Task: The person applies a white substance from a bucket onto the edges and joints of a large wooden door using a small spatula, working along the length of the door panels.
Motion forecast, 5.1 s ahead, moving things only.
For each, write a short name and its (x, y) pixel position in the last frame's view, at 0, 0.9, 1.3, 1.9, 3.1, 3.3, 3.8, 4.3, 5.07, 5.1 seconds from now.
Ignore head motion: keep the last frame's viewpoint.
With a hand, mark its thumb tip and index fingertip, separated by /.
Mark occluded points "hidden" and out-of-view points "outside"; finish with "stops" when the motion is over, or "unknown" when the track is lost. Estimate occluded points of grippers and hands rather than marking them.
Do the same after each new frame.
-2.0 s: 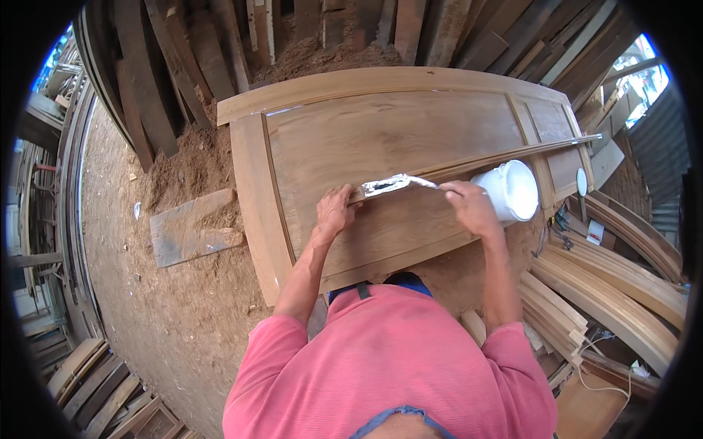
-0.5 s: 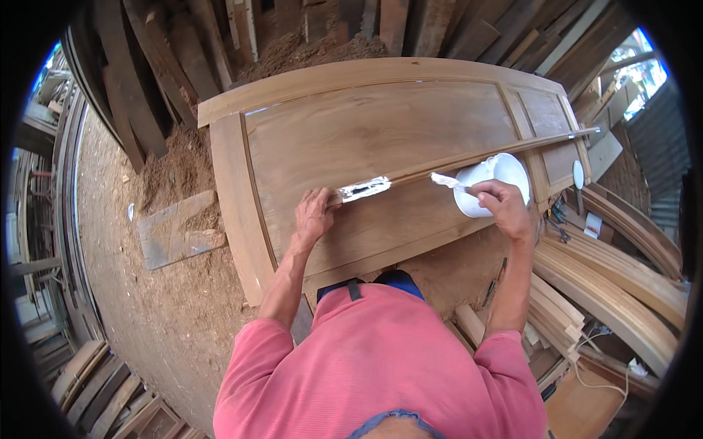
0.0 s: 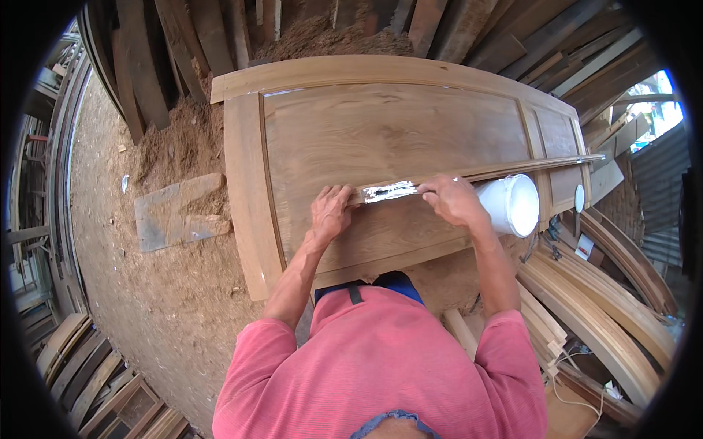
small glue-coated spatula: (417, 190) (414, 183) (412, 182) (410, 183) (435, 162) (435, 165) (478, 214) (329, 278) (280, 283) (279, 283)
left hand: (352, 205)/(350, 192) (244, 249)/(224, 249) (249, 260)/(251, 262) (247, 260)/(249, 260) (244, 266)/(234, 263) (220, 320)/(238, 304) outside (245, 277)/(235, 273) (261, 260)/(257, 257) (262, 259)/(257, 257)
right hand: (428, 196)/(426, 192) (429, 187)/(423, 184) (428, 180)/(423, 178) (423, 185)/(419, 183) (443, 178)/(434, 178) (440, 182)/(429, 181) (458, 236)/(457, 243) (333, 301)/(342, 300) (280, 300)/(296, 296) (280, 300)/(295, 297)

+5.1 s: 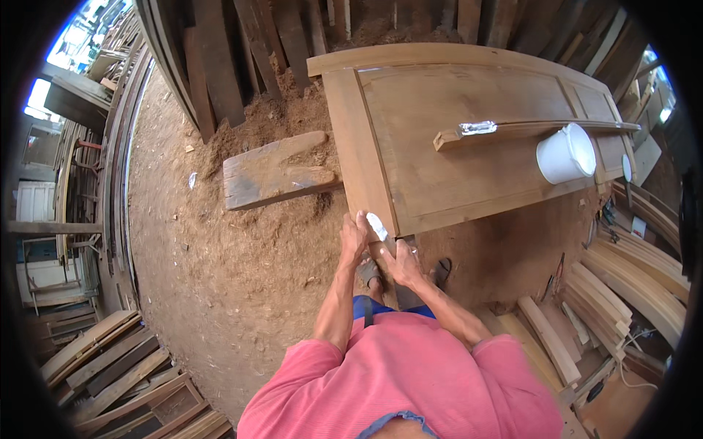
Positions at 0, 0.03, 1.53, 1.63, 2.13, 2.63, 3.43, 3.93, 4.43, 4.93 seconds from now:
small glue-coated spatula: (381, 233) (381, 233) (490, 245) (496, 241) (499, 229) (503, 234) (603, 240) (618, 221) (621, 181) (618, 145)
left hand: (362, 212)/(354, 215) (362, 212)/(353, 216) (358, 217)/(323, 202) (351, 213)/(319, 207) (348, 209)/(332, 212) (350, 207)/(332, 207) (498, 207)/(484, 215) (474, 196)/(479, 199) (470, 203)/(473, 202) (505, 203)/(505, 200)
right hand: (383, 249)/(396, 248) (382, 249)/(396, 249) (486, 248)/(485, 252) (491, 244)/(490, 246) (494, 234)/(496, 245) (495, 243)/(497, 253) (600, 243)/(594, 251) (614, 222)/(609, 228) (617, 183)/(614, 187) (616, 152)/(612, 155)

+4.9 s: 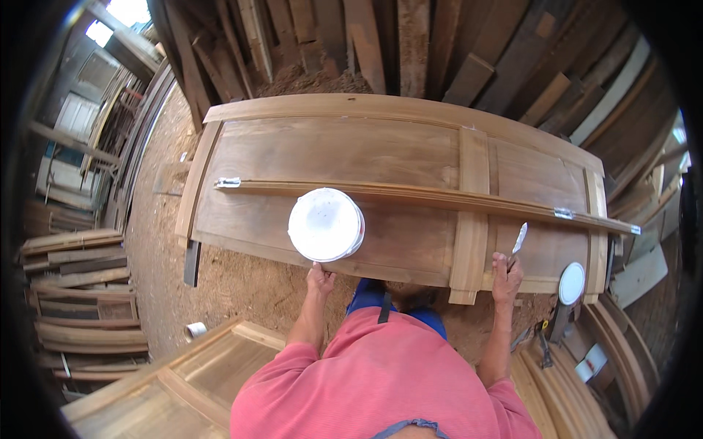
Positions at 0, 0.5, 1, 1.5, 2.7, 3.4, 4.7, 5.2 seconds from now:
small glue-coated spatula: (517, 245) (479, 160) (465, 148) (458, 153) (477, 166) (572, 322) (582, 204) (585, 209)
long grooved wooden door stile: (401, 193) (401, 193) (401, 193) (401, 193) (401, 193) (401, 193) (408, 204) (409, 205)
left hand: (313, 260)/(321, 258) (317, 263)/(322, 263) (279, 259)/(284, 259) (274, 266)/(278, 265) (267, 263)/(278, 265) (452, 311)/(447, 312) (478, 211)/(481, 186) (465, 211)/(467, 206)
right hand: (502, 255)/(499, 258) (466, 174)/(474, 177) (455, 161)/(462, 169) (448, 163)/(459, 172) (459, 169)/(460, 179) (563, 318)/(555, 319) (586, 221)/(591, 207) (590, 227)/(592, 217)

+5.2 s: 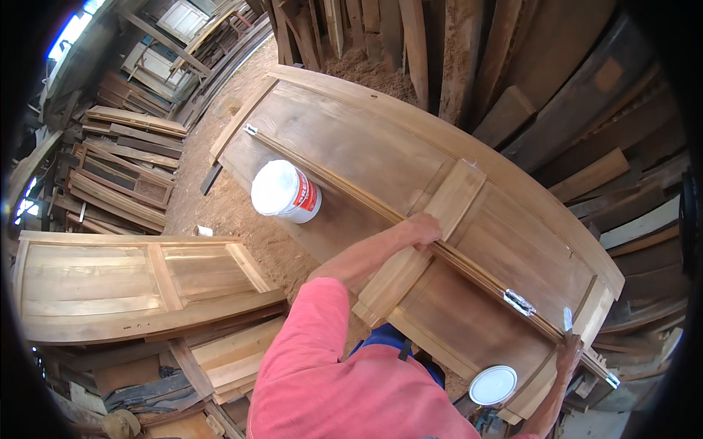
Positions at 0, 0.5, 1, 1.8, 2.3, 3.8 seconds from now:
small glue-coated spatula: (568, 325) (576, 293) (551, 252) (501, 430) (509, 432) (353, 199)
long grooved wooden door stile: (387, 213) (382, 186) (407, 184) (396, 170) stops
wide wooden door rail with tenons: (560, 362) (560, 362) (560, 362) (543, 352) (542, 350) (570, 354)
left hand: (420, 243)/(427, 240) (409, 214)/(422, 206) (384, 176)/(392, 171) (416, 326)/(421, 338) (411, 323)/(417, 331) (395, 323)/(397, 323)
right hand: (561, 347)/(570, 339) (570, 319)/(584, 305) (551, 274)/(562, 271) (501, 412)/(498, 414) (507, 417)/(504, 420) (377, 216)/(373, 198)

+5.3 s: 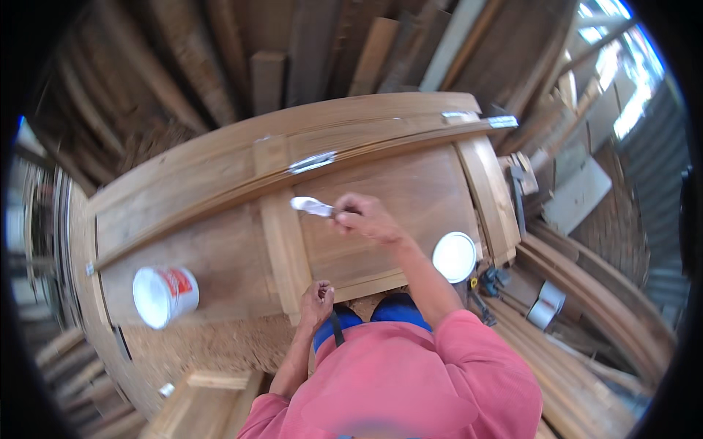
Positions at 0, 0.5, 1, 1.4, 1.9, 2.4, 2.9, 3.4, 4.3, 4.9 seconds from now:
small glue-coated spatula: (320, 209) (493, 214) (498, 201) (490, 186) (472, 189) (466, 182) (526, 270) (518, 272) (522, 268) (528, 269)
long grooved wooden door stile: (228, 200) (228, 200) (231, 204) (227, 189) (224, 179) (242, 175) stops
wide wooden door rail with tenons: (489, 192) (489, 192) (489, 192) (489, 192) (489, 192) (489, 192) (468, 194) (469, 192) (471, 195) (474, 195)
left hand: (330, 290)/(327, 286) (400, 219)/(393, 197) (392, 160)/(388, 142) (381, 136)/(376, 117) (359, 126)/(355, 104) (403, 159)/(405, 137) (473, 213)/(460, 212) (469, 200)/(459, 208) (477, 199)/(467, 206) (475, 195)/(470, 202)
right hand: (339, 220)/(336, 219) (501, 226)/(495, 223) (506, 213)/(501, 211) (496, 196)/(491, 195) (478, 199)/(474, 199) (473, 195)/(471, 193) (517, 266)/(513, 275) (504, 269)/(505, 273) (508, 266)/(509, 271) (513, 263)/(515, 268)

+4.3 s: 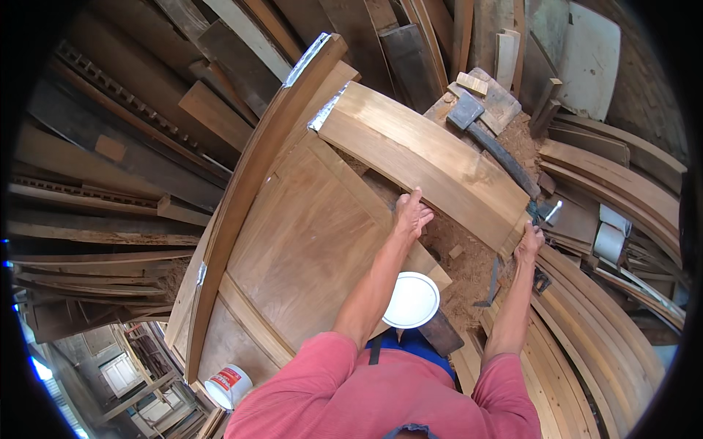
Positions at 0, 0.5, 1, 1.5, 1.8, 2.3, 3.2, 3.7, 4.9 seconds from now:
small glue-coated spatula: (549, 215) (556, 216) (559, 214) (562, 213) (556, 213) (557, 214) (550, 248) (549, 251) (356, 148)
wide wooden door rail with tenons: (428, 161) (431, 161) (435, 161) (434, 161) (437, 159) (441, 160) (451, 170) (449, 170) (439, 164)
left hand: (416, 185)/(418, 192) (412, 181)/(419, 184) (420, 181)/(421, 188) (419, 178)/(415, 187) (412, 171)/(406, 182) (405, 167)/(396, 173) (418, 170)/(404, 175) (418, 168)/(400, 171) (335, 213)/(312, 203)
right hand: (528, 221)/(532, 227) (533, 216)/(536, 222) (537, 211)/(540, 215) (543, 216)/(545, 226) (542, 216)/(546, 230) (540, 215)/(538, 221) (534, 246)/(530, 252) (532, 249)/(531, 249) (367, 161)/(365, 154)

